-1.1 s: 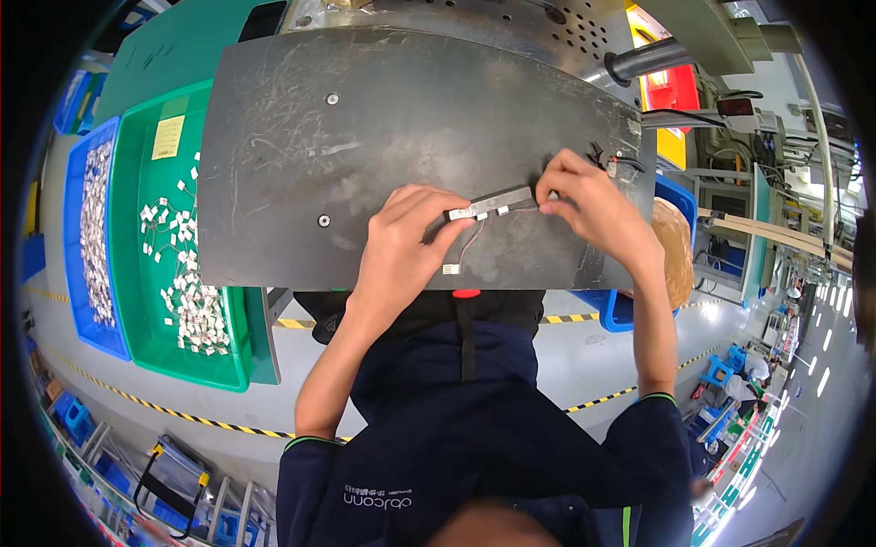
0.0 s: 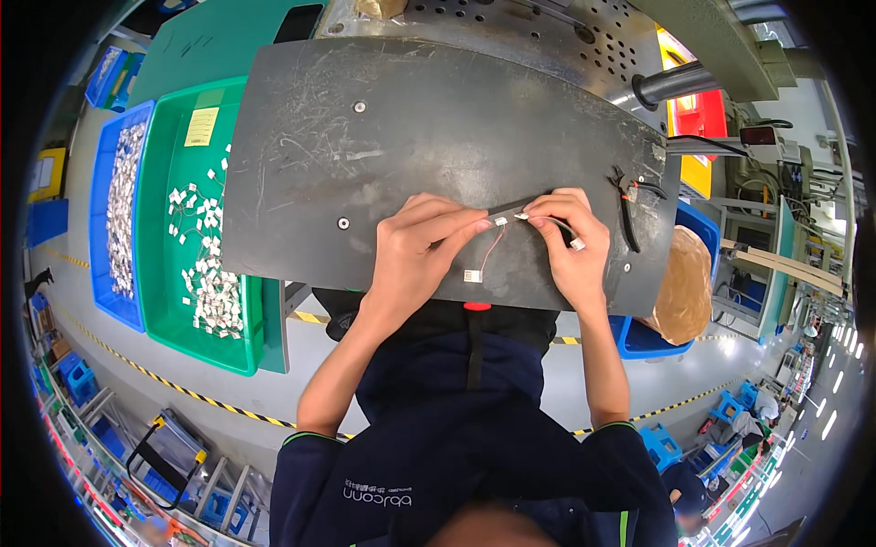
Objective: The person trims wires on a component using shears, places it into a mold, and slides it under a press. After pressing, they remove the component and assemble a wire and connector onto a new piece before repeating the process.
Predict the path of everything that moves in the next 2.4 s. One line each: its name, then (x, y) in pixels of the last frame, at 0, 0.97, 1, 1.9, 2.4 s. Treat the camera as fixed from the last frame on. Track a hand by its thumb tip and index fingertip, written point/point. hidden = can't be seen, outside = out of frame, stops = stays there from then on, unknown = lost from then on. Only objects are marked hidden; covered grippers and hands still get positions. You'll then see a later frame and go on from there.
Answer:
narrow metal mold bar: (509, 206) (504, 212) (501, 216) (511, 115) (525, 116)
short wire with white connectors: (490, 249) (484, 252) (483, 254) (471, 134) hidden
short wire with white connectors: (556, 222) (530, 235) (529, 244) (531, 141) hidden
left hand: (480, 227)/(479, 212) (478, 226)/(475, 214) (479, 227)/(475, 215) (507, 123)/(501, 109) (523, 131)/(514, 105)
right hand: (528, 219)/(530, 210) (527, 236)/(522, 217) (524, 241)/(520, 219) (520, 124)/(523, 109) (537, 129)/(543, 114)

